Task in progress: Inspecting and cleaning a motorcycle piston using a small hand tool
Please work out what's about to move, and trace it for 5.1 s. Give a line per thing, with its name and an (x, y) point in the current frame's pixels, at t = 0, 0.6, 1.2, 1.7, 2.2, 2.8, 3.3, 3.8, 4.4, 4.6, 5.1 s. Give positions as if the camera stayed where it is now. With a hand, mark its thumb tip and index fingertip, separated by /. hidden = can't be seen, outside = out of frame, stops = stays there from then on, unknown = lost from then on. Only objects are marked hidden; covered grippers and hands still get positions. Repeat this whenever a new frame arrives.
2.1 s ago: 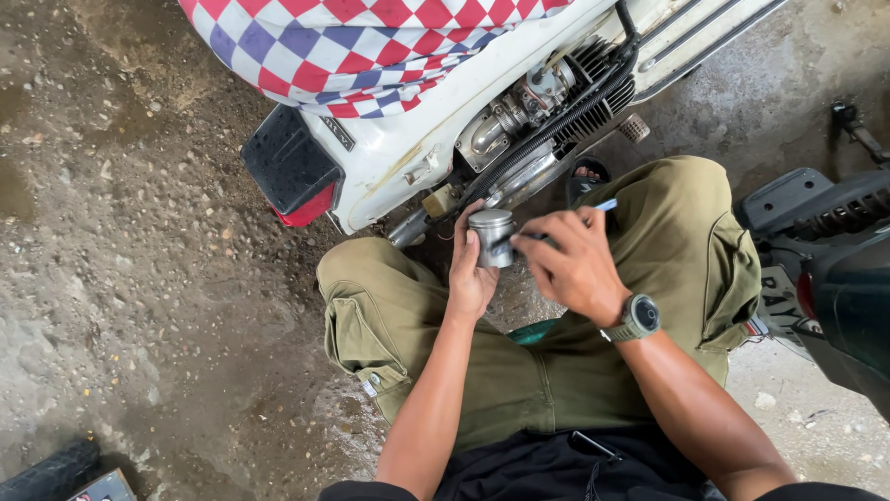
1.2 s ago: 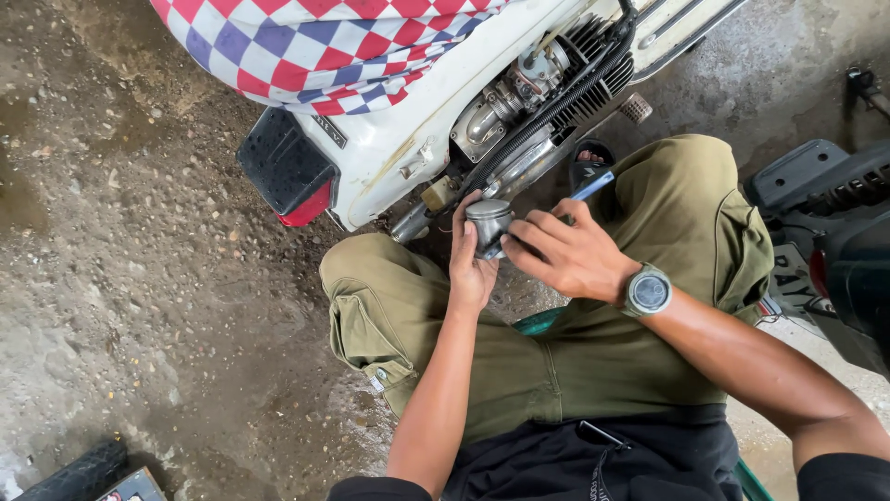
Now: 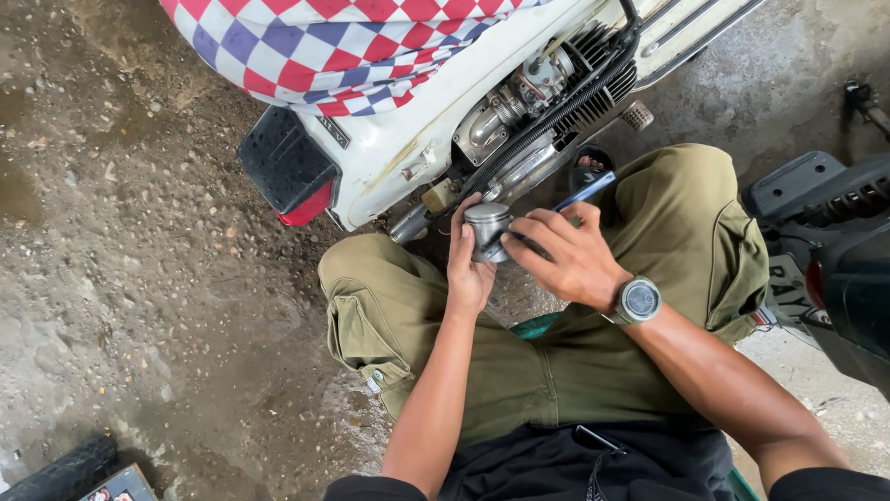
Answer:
right hand: (527, 244)/(509, 245) (522, 250)/(507, 252) (528, 243)/(515, 240) (525, 242)/(511, 241) (529, 230)/(517, 228) (526, 236)/(514, 236) (526, 238)/(515, 235) (524, 240)/(513, 242) (529, 239)/(518, 239) (532, 228)/(522, 228) (531, 234)/(522, 235)

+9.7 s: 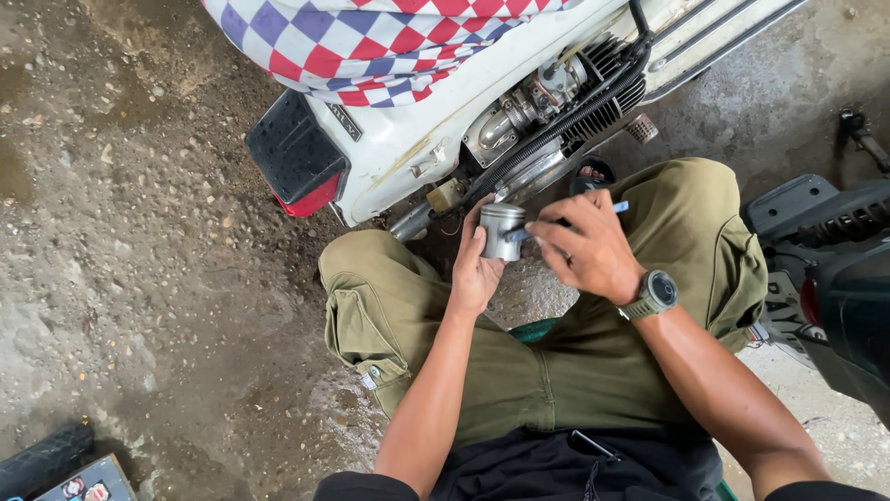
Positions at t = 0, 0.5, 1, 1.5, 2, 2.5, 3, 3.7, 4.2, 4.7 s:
thin blue hand tool: (566, 221) (556, 227) (566, 219) (554, 237) (564, 223) (553, 238) (563, 226) (562, 229) stops
right hand: (539, 238)/(533, 234) (530, 245)/(525, 241) (540, 233)/(533, 225) (528, 251)/(522, 247) (539, 228)/(530, 223) (527, 251)/(521, 247) (537, 235)/(529, 226) (537, 239)/(531, 227) (528, 257)/(522, 241) (528, 251)/(525, 234)

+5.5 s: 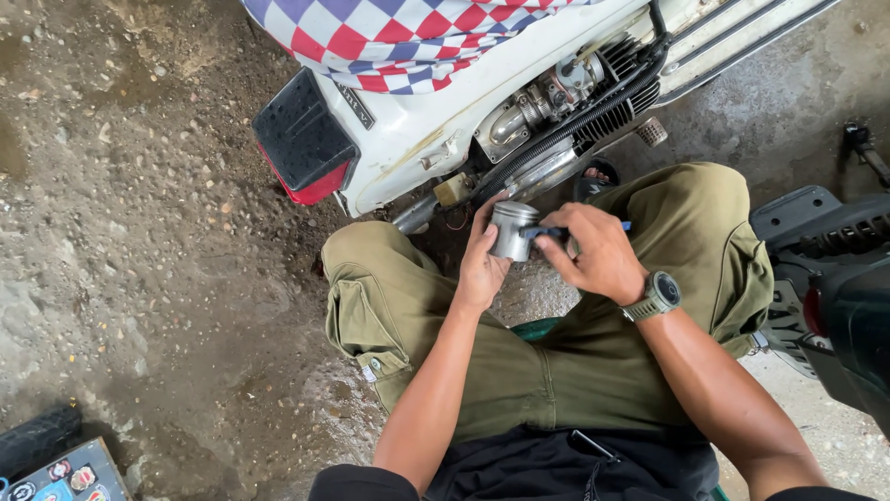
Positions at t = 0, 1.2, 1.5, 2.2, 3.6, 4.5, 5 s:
right hand: (542, 241)/(543, 223) (542, 239)/(543, 229) (545, 230)/(545, 222) (538, 242)/(537, 233) (529, 257)/(530, 247) (538, 251)/(537, 240) (540, 251)/(540, 239)

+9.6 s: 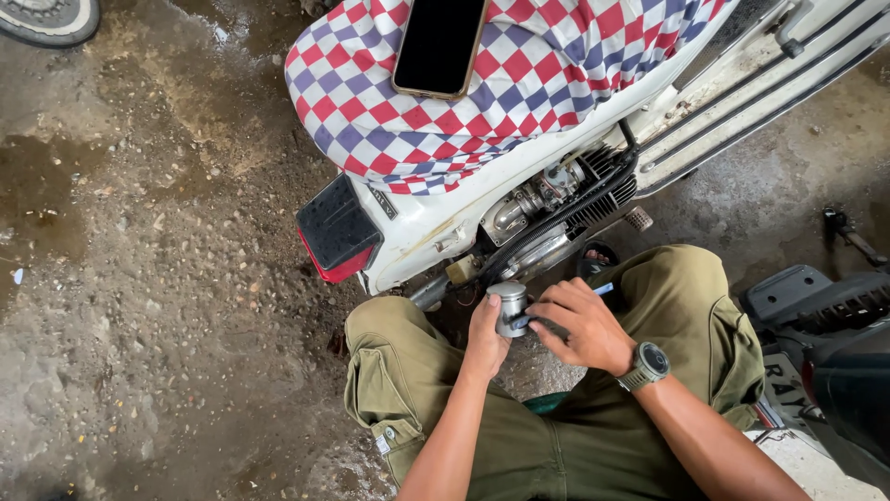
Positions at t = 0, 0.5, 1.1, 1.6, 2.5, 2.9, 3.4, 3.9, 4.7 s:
right hand: (530, 325)/(530, 315) (538, 318)/(537, 308) (536, 320)/(537, 310) (532, 328)/(531, 317) (536, 325)/(533, 315) (535, 325)/(531, 315) (536, 321)/(533, 313) (536, 315)/(532, 307) (545, 304)/(541, 296)

